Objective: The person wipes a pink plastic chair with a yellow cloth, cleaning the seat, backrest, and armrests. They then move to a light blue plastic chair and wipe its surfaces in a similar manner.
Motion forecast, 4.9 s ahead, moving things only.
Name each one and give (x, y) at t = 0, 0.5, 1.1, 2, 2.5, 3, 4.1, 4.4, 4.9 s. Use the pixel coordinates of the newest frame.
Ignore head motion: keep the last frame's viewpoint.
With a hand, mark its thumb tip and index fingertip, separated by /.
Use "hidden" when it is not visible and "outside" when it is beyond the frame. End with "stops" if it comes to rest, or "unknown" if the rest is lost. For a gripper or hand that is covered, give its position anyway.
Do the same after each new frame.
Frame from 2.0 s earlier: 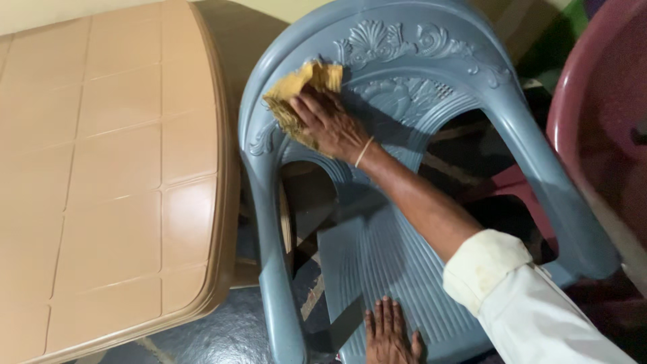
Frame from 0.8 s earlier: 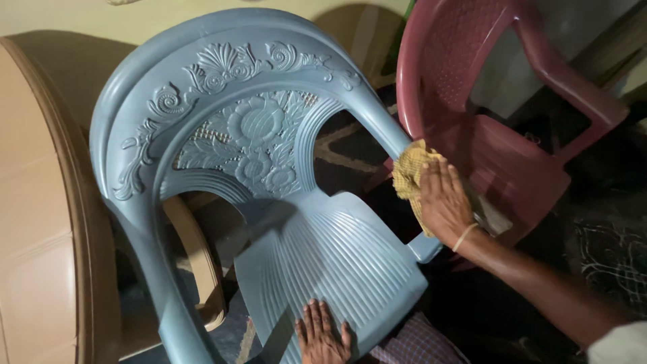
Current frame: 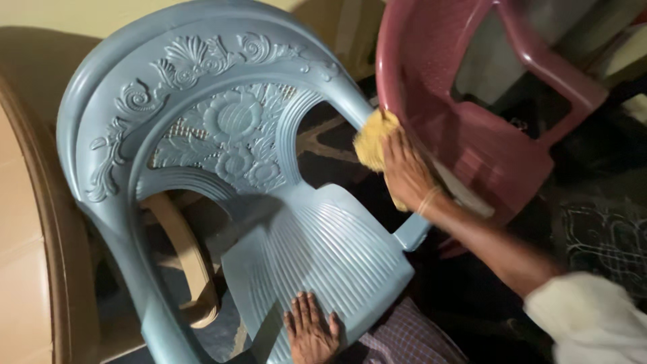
yellow cloth: (379, 145) (398, 165) (354, 129) (328, 98) (164, 125) (215, 120) (247, 155) (140, 136) (133, 211)
left hand: (332, 314)/(307, 295) (332, 311)/(307, 292) (332, 312)/(306, 294) (331, 315)/(303, 297) (328, 317)/(298, 304) (321, 318)/(292, 305) stops
right hand: (391, 162)/(389, 135) (400, 186)/(405, 152) (369, 152)/(359, 123) (330, 110)/(331, 77) (174, 147)/(152, 124) (223, 124)/(210, 104) (244, 153)/(261, 142) (141, 143)/(144, 128) (139, 231)/(138, 230)

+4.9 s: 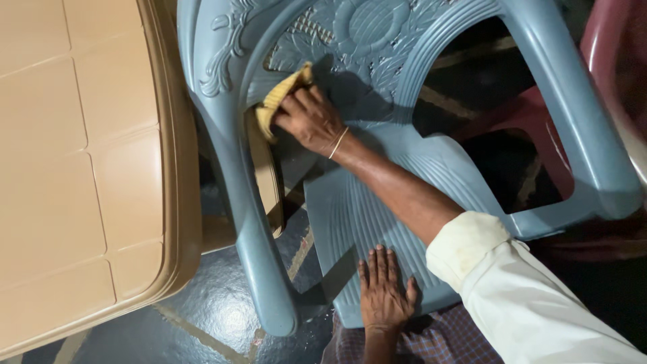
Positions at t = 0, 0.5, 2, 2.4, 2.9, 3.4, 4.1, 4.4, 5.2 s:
yellow cloth: (282, 98) (327, 157) (412, 136) (330, 227) (317, 173) (349, 295) (381, 283) (361, 205) (406, 268)
left hand: (411, 278)/(386, 250) (412, 280)/(388, 250) (416, 278)/(393, 249) (416, 280)/(399, 268) (423, 286)/(405, 275) (334, 321)/(347, 316) (354, 296)/(354, 286) (377, 253)/(350, 234) (371, 246)/(349, 232)
right hand: (281, 120)/(280, 119) (329, 168)/(331, 166) (391, 167)/(410, 137) (349, 240)/(338, 227) (329, 192)/(323, 171) (372, 307)/(350, 299) (399, 304)/(381, 286) (374, 228)/(367, 203) (419, 290)/(410, 273)

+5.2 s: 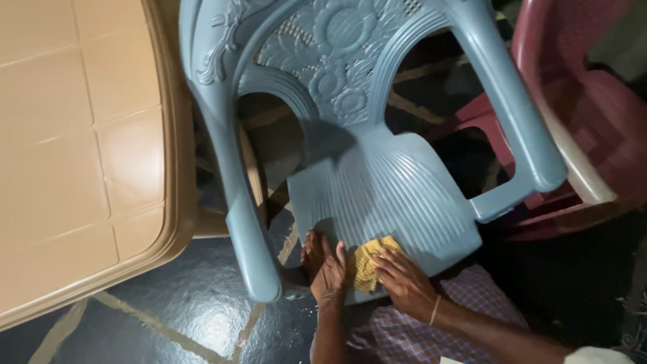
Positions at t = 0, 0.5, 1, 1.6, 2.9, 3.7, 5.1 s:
yellow cloth: (372, 262) (348, 155) (377, 252) (382, 148) (418, 166) (406, 141) (394, 151)
right hand: (384, 280)/(376, 266) (349, 170)/(347, 150) (384, 266)/(376, 244) (377, 165)/(383, 142) (411, 186)/(421, 162) (407, 160)/(420, 136) (382, 129)/(383, 135)

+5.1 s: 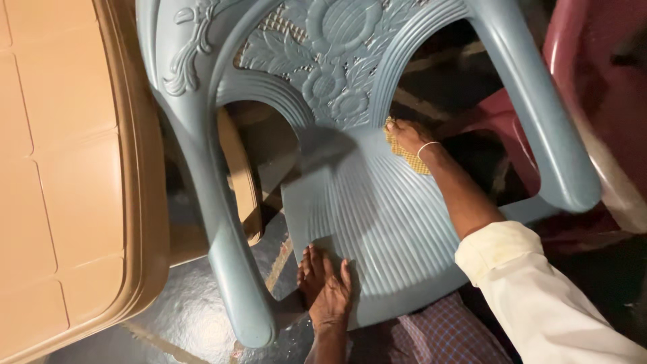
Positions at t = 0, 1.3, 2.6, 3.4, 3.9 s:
yellow cloth: (403, 148) (330, 171) outside outside (196, 7)
left hand: (343, 261)/(320, 248) (342, 255)/(319, 242) (339, 256)/(320, 242) (335, 255)/(315, 242) (332, 254)/(311, 239)
right hand: (390, 124)/(390, 131) (273, 185)/(276, 187) (269, 58)/(267, 19) (353, 28)/outside (255, 35)/(217, 33)

